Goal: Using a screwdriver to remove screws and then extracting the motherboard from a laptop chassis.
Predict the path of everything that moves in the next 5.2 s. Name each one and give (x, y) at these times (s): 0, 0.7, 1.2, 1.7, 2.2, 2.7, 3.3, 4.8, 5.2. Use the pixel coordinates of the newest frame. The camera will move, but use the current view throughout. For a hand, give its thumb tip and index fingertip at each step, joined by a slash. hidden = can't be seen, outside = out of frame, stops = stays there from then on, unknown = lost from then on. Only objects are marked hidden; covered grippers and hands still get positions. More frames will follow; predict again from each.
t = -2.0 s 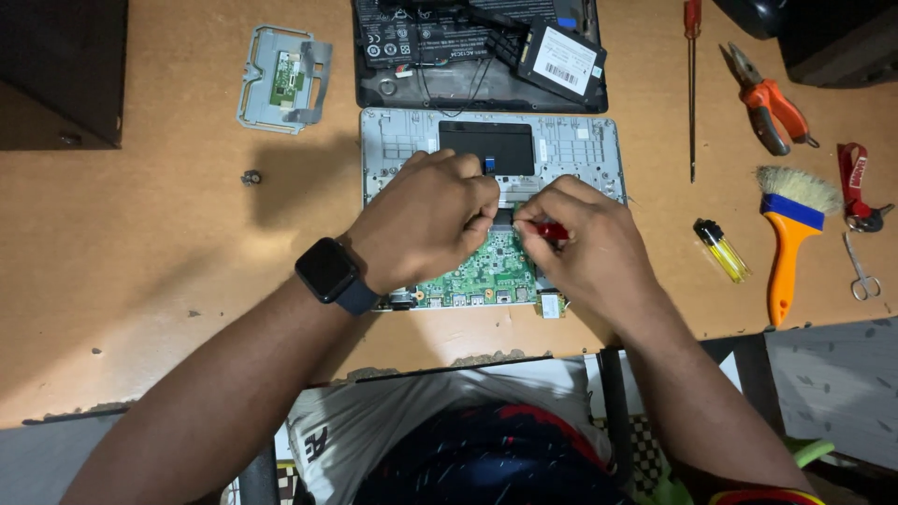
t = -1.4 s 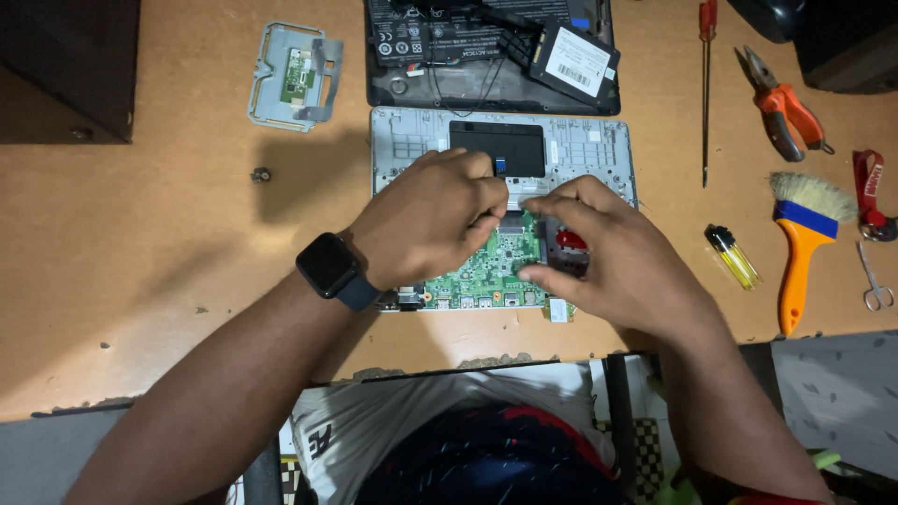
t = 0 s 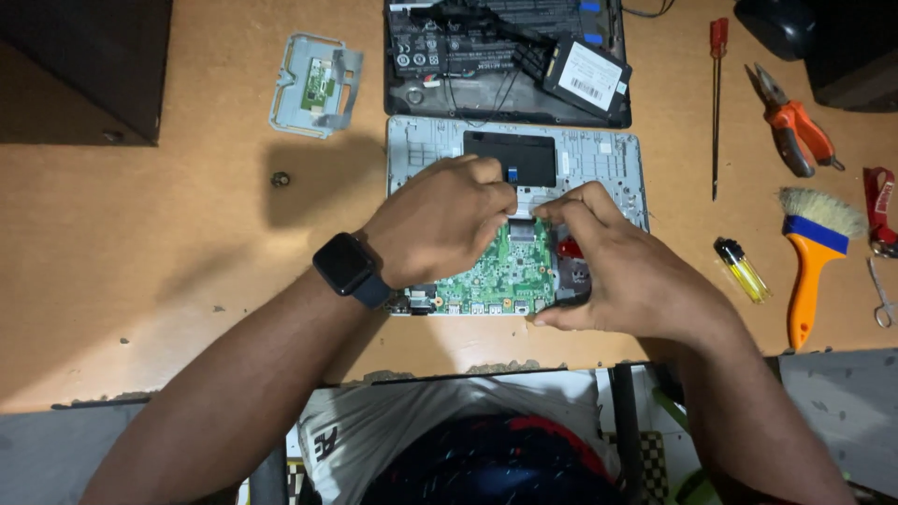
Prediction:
short red-handled screwdriver: (568, 248) (572, 249) (573, 247) (575, 250) (611, 274) (619, 361) (624, 350) (538, 387) (538, 382)
left hand: (500, 213)/(482, 234) (395, 93)/(444, 88) (394, 95)/(439, 91) (402, 100)/(440, 93) (359, 97)/(416, 91) (405, 302)/(413, 276) (403, 297)/(416, 272) (408, 303)/(413, 297) (431, 310)/(410, 306)
right hand: (535, 329)/(537, 216) (538, 329)/(537, 216) (540, 325)/(539, 213) (541, 330)/(534, 211) (601, 280)/(585, 247) (599, 385)/(583, 327) (605, 362)/(592, 320) (529, 399)/(509, 372) (527, 391)/(508, 367)

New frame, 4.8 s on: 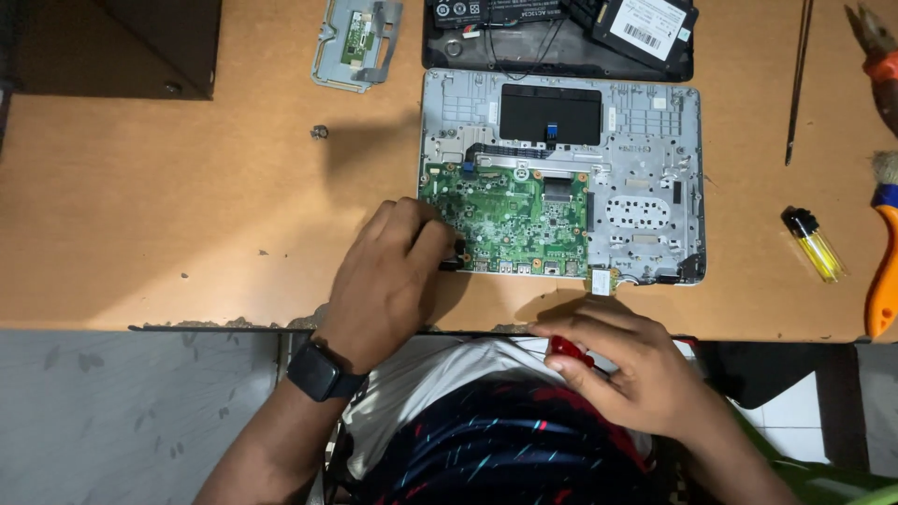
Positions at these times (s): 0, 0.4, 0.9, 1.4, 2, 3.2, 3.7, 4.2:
short red-handled screwdriver: (563, 348) (564, 343) (551, 328) (543, 324) (544, 329) (544, 333) (548, 335) (638, 281)
left hand: (435, 255)/(441, 250) (457, 264)/(437, 258) (456, 265)/(435, 263) (443, 276)/(439, 268) (452, 274)/(439, 244) (441, 298)/(435, 307) (435, 321)/(421, 332) (403, 279)/(400, 273)
right hand: (552, 358)/(534, 331) (551, 351)/(533, 326) (532, 331)/(517, 304) (532, 327)/(519, 303) (528, 333)/(522, 307) (527, 336)/(519, 310) (528, 339)/(520, 315) (593, 319)/(588, 252)

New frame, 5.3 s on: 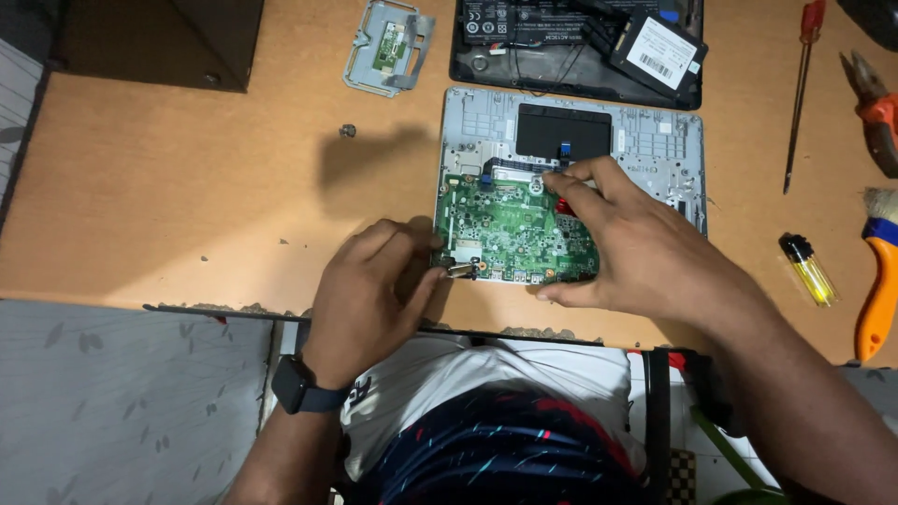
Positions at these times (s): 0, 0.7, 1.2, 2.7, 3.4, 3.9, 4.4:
green laptop motherboard: (518, 230) (514, 229) (514, 232) (467, 267) (294, 209) (364, 214) (440, 225)
short red-handled screwdriver: (564, 206) (539, 191) (547, 196) (736, 239) (746, 279) (747, 270) (756, 269)
left hand: (436, 270)/(435, 245) (438, 270)/(437, 243) (437, 271)/(440, 233) (418, 275)/(431, 259) (227, 246)/(223, 203) (300, 242)/(304, 223) (375, 231)/(390, 227)
right hand: (542, 301)/(547, 177) (523, 294)/(528, 176) (531, 300)/(531, 180) (680, 247)/(692, 191) (717, 281)/(703, 255) (724, 280)/(708, 254) (746, 277)/(724, 252)

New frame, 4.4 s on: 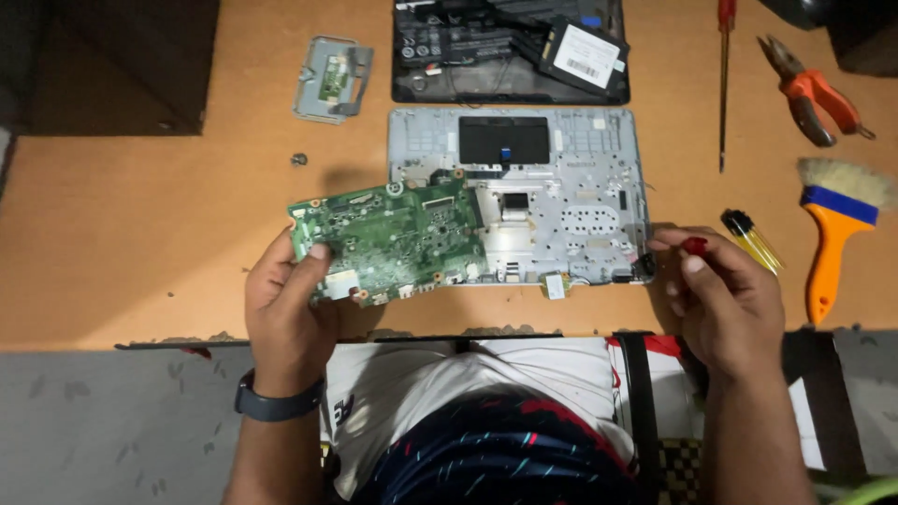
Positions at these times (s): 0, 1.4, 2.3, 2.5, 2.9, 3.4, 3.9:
green laptop motherboard: (389, 238) (490, 129) (530, 80) (522, 84) (513, 82) (498, 114) (497, 106)
short red-handled screwdriver: (693, 247) (644, 90) (642, 67) (636, 79) (627, 86) (603, 122) (609, 116)
left hand: (321, 250)/(336, 244) (414, 129)/(429, 115) (448, 92)/(442, 102) (442, 92)/(435, 99) (431, 81)/(438, 98) (469, 99)/(405, 66) (458, 95)/(415, 69)
right hand: (686, 256)/(664, 235) (651, 113)/(617, 80) (631, 74)/(630, 79) (618, 81)/(616, 84) (597, 101)/(604, 87) (569, 147)/(590, 126) (571, 139)/(592, 128)

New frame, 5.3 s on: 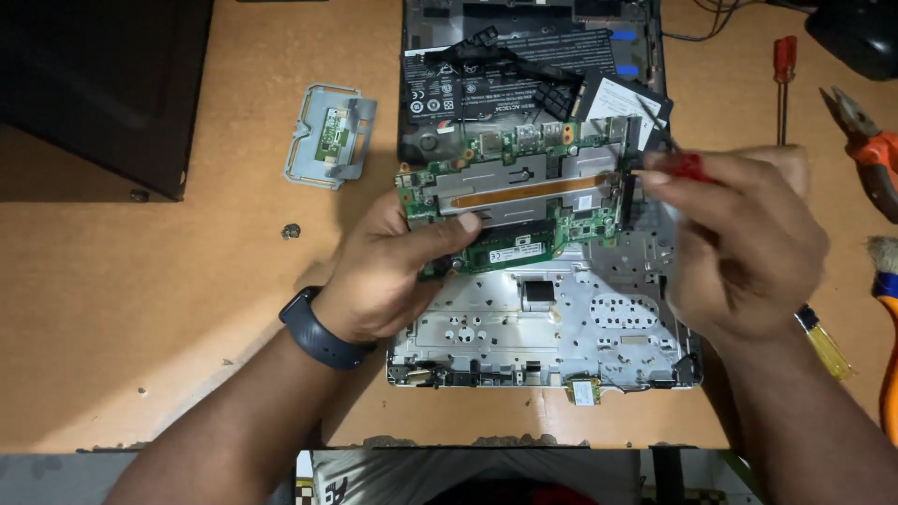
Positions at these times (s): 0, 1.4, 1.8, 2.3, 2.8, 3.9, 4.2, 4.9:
green laptop motherboard: (519, 195) (550, 232) (538, 230) (543, 226) (546, 228) (533, 221) (525, 219) (537, 227)
short red-handled screwdriver: (679, 164) (661, 251) (642, 242) (644, 230) (658, 228) (647, 217) stops
left hand: (475, 222)/(489, 201) (528, 288)/(551, 197) (522, 288)/(521, 190) (524, 287)/(520, 190) (529, 285)/(524, 191) (515, 267)/(534, 202) (512, 256)/(524, 184) (518, 260)/(538, 194)
right hand: (683, 195)/(654, 190) (660, 266)/(687, 242) (644, 300)/(640, 261) (675, 230)/(647, 252) (678, 252)/(675, 228) (706, 250)/(658, 206) (649, 224)/(652, 199) (657, 218)/(670, 207)

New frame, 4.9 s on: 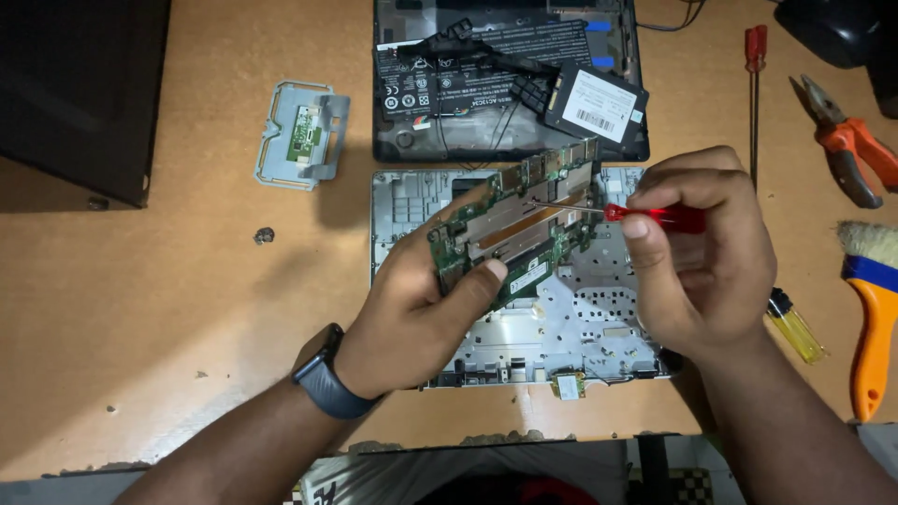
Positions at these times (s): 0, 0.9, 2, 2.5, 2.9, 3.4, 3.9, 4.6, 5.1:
green laptop motherboard: (515, 224) (511, 221) (517, 229) (515, 228) (512, 229) (507, 223) (497, 212) (488, 211) (457, 208)
short red-handled screwdriver: (622, 213) (619, 212) (622, 226) (623, 222) (622, 218) (630, 209) (659, 185) (721, 209) (691, 368)
left hand: (496, 260)/(515, 190) (489, 249)/(501, 190) (497, 267)/(523, 208) (499, 267)/(492, 187) (497, 262)/(505, 191) (489, 255)/(508, 198) (483, 241)/(492, 235) (472, 236)/(483, 203) (444, 236)/(450, 241)
right hand: (633, 212)/(646, 201) (628, 212)/(639, 211) (629, 233)/(632, 214) (630, 229)/(646, 206) (623, 218)/(648, 200) (633, 209)/(651, 199) (662, 185)/(679, 172) (745, 204)/(732, 189) (714, 376)/(705, 359)

